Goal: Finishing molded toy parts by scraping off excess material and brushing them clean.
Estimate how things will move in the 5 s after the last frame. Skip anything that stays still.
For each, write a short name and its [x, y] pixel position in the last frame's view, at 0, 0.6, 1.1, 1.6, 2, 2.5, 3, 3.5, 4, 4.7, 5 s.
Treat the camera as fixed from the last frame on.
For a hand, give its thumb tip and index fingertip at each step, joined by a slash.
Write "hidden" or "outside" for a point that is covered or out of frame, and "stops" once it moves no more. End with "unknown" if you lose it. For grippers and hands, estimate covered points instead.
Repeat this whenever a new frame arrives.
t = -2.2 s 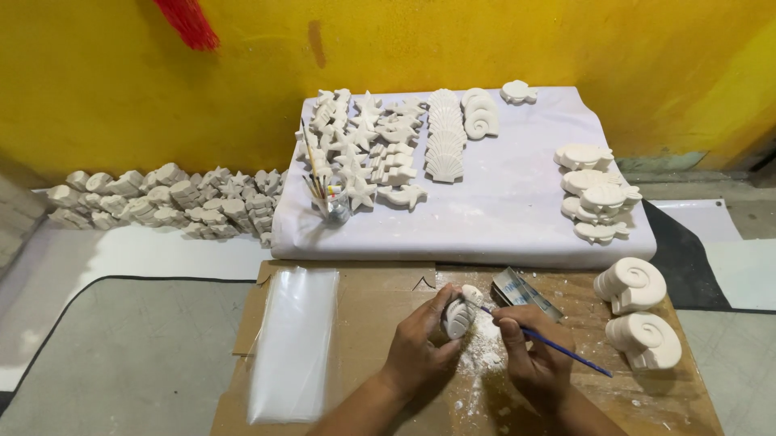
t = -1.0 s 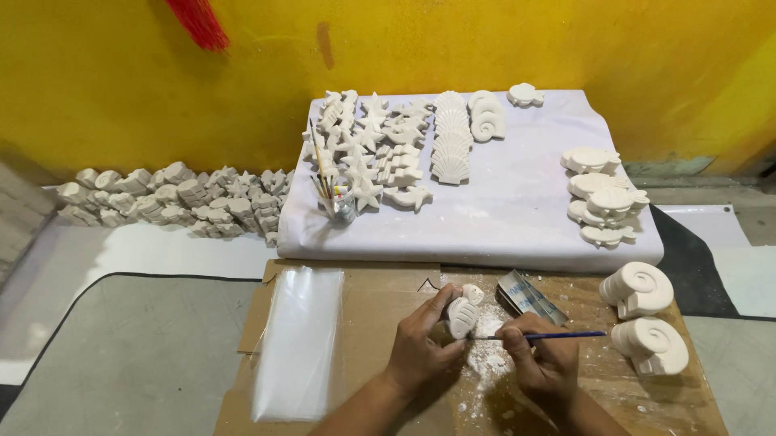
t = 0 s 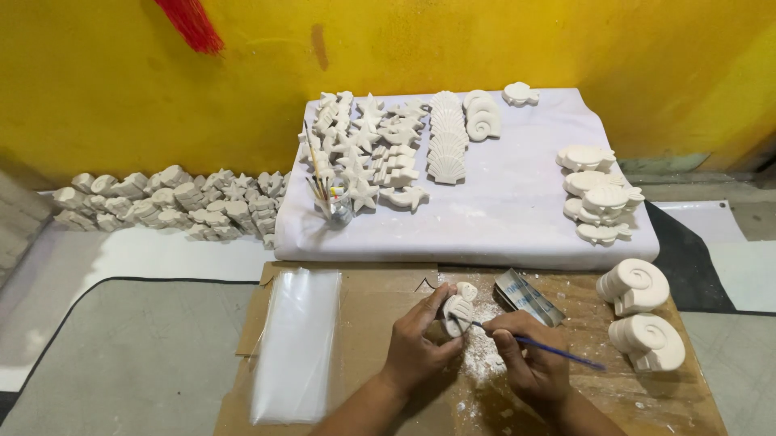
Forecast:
small white plaster fish: [458, 310] [457, 310] [452, 304] [453, 297] [455, 298] [451, 294] [448, 296] [450, 297] [453, 296] [449, 294] [445, 296]
blue-handled paintbrush: [527, 340] [509, 360] [543, 348] [537, 348] [532, 355] [532, 355] [529, 358] [523, 356] [539, 346] [554, 337] [542, 342]
left hand: [464, 333]/[446, 283] [458, 337]/[448, 290] [457, 331]/[445, 287] [443, 310]/[449, 287] [437, 303]/[446, 289] [438, 308]/[440, 285] [436, 307]/[438, 285] [433, 304]/[442, 287] [433, 302]/[444, 287] [425, 299]/[440, 288] [420, 293]/[442, 288]
right hand: [499, 333]/[487, 330] [479, 351]/[471, 346] [513, 339]/[501, 344] [511, 336]/[499, 328] [504, 347]/[491, 342] [504, 344]/[492, 339] [501, 347]/[489, 337] [497, 345]/[485, 333] [513, 331]/[501, 324] [528, 322]/[516, 315] [515, 327]/[505, 319]

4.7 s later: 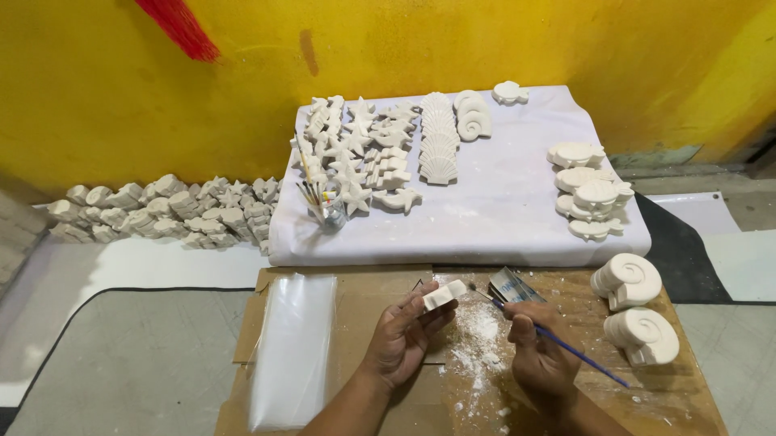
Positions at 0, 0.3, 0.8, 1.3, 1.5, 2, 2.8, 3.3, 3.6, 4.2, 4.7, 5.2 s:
blue-handled paintbrush: [547, 334] [535, 339] [537, 346] [523, 341] [522, 337] [538, 335] [532, 335] [518, 341] [517, 344] [525, 337] [529, 336] [522, 345]
left hand: [419, 300]/[435, 288] [414, 294]/[437, 288] [416, 293]/[440, 297] [421, 292]/[448, 295] [422, 297]/[448, 298] [428, 300]/[448, 291] [434, 305]/[452, 294] [434, 307]/[450, 293] [438, 311]/[451, 293] [434, 309]/[445, 286] stops
right hand: [521, 320]/[510, 313] [508, 325]/[498, 317] [507, 334]/[496, 327] [499, 333]/[483, 327] [498, 326]/[487, 320] [511, 318]/[502, 310] [507, 319]/[497, 311] [492, 333]/[479, 323] [491, 335]/[478, 325] [501, 331]/[486, 327] [501, 327]/[489, 327] [495, 338]/[483, 337]

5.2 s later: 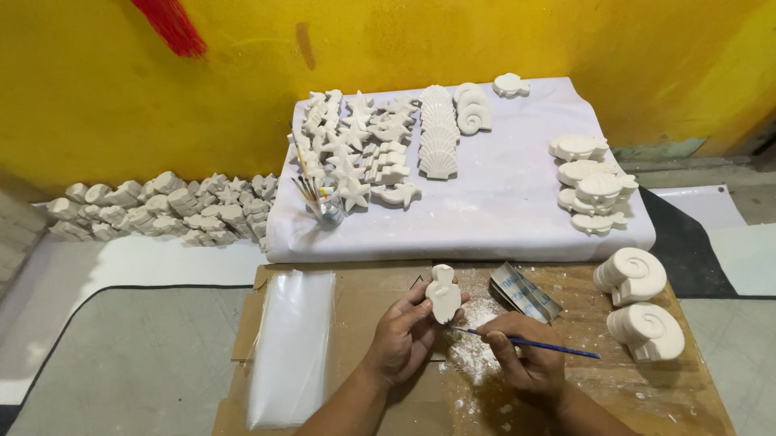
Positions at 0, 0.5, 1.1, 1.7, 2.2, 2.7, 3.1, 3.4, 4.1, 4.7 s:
small white plaster fish: [444, 294] [442, 295] [443, 294] [444, 297] [437, 297] [433, 303] [432, 309] [438, 313] [437, 312] [442, 317]
left hand: [430, 303]/[440, 282] [430, 303]/[442, 278] [435, 307]/[437, 269] [436, 308]/[439, 272] [423, 298]/[431, 274] [421, 293]/[447, 291] [423, 296]/[447, 296] [433, 300]/[445, 299] [431, 303]/[444, 291] [434, 306]/[453, 301]
right hand: [494, 335]/[482, 334] [491, 336]/[480, 335] [496, 329]/[481, 328] [488, 338]/[473, 329] [502, 324]/[492, 315] [502, 333]/[487, 327] [503, 335]/[489, 323] [498, 336]/[481, 321] [504, 333]/[492, 324] [496, 335]/[480, 328]

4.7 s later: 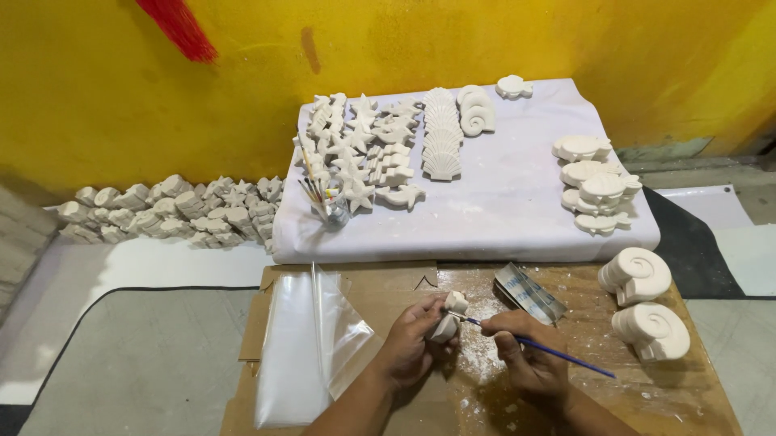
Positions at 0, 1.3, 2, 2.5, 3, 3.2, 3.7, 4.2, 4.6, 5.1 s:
small white plaster fish: [447, 317] [439, 314] [435, 306] [433, 300] [430, 296] [431, 295] [431, 292] [432, 294] [432, 299] [432, 307]
blue-handled paintbrush: [529, 343] [525, 341] [520, 351] [521, 347] [521, 349] [520, 349] [519, 355] [527, 350] [521, 348] [529, 350]
left hand: [440, 307]/[459, 301] [429, 295]/[457, 312] [422, 290]/[454, 295] [420, 293]/[442, 287] [419, 292]/[439, 284] [418, 291]/[436, 282] [418, 292]/[437, 282] [413, 288]/[439, 275] [413, 287]/[446, 282] [418, 289]/[443, 288]
right hand: [502, 335]/[486, 328] [500, 334]/[485, 323] [491, 346]/[478, 347] [496, 341]/[482, 338] [494, 344]/[484, 337] [492, 343]/[483, 339] [491, 347]/[481, 338] [501, 338]/[491, 330] [494, 341]/[485, 334] [501, 343]/[493, 331]

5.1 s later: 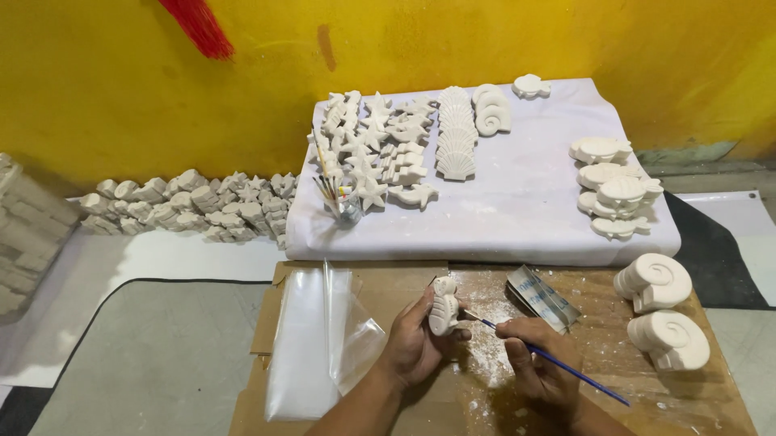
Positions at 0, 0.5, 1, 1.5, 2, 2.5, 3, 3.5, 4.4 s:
blue-handled paintbrush: [541, 352] [540, 354] [546, 359] [543, 355] [538, 352] [532, 356] [534, 358] [529, 359] [557, 348]
left hand: [429, 288]/[454, 287] [437, 293]/[462, 303] [440, 295]/[460, 305] [438, 293]/[462, 301] [435, 289]/[459, 297] [434, 290]/[459, 296] [440, 293]/[454, 294] [440, 296]/[456, 287] [465, 316]/[459, 283]
right hand: [512, 344]/[504, 332] [511, 344]/[499, 334] [513, 346]/[505, 336] [516, 349]/[501, 340] [511, 345]/[498, 334] [501, 349]/[492, 345] [502, 350]/[490, 346] [496, 351]/[487, 352] [530, 336]/[520, 322]

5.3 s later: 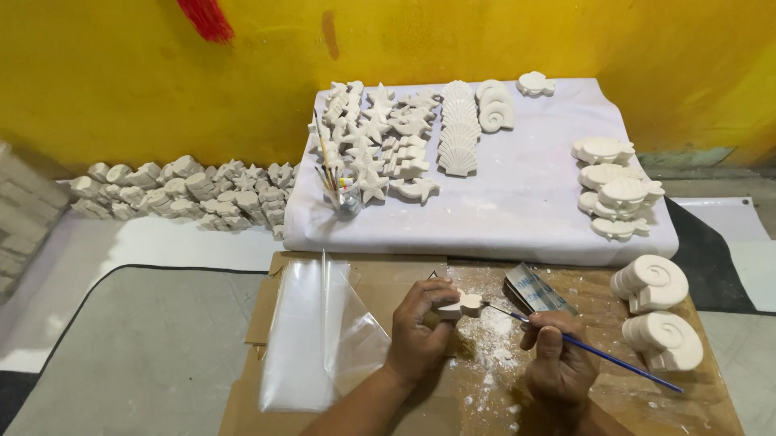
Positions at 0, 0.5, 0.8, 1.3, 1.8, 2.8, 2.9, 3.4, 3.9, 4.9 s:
small white plaster fish: [460, 306] [463, 308] [466, 312] [464, 310] [464, 312] [467, 312] [467, 310] [465, 311] [460, 315] [451, 322]
blue-handled paintbrush: [580, 344] [587, 337] [576, 335] [562, 345] [570, 342] [563, 347] [561, 342] [566, 346] [547, 356] [550, 369]
left hand: [451, 314]/[457, 296] [449, 320]/[458, 304] [456, 320]/[463, 306] [466, 316]/[462, 306] [451, 319]/[460, 310] [469, 320]/[466, 304] [467, 322]/[463, 302] [476, 326]/[463, 302] [470, 326]/[467, 301] [468, 326]/[458, 300]
right hand: [549, 329]/[535, 324] [560, 321]/[539, 324] [548, 322]/[532, 316] [534, 335]/[517, 328] [539, 328]/[522, 325] [531, 334]/[519, 323] [535, 333]/[518, 340] [536, 332]/[520, 328] [518, 352]/[504, 339] [521, 363]/[506, 344]

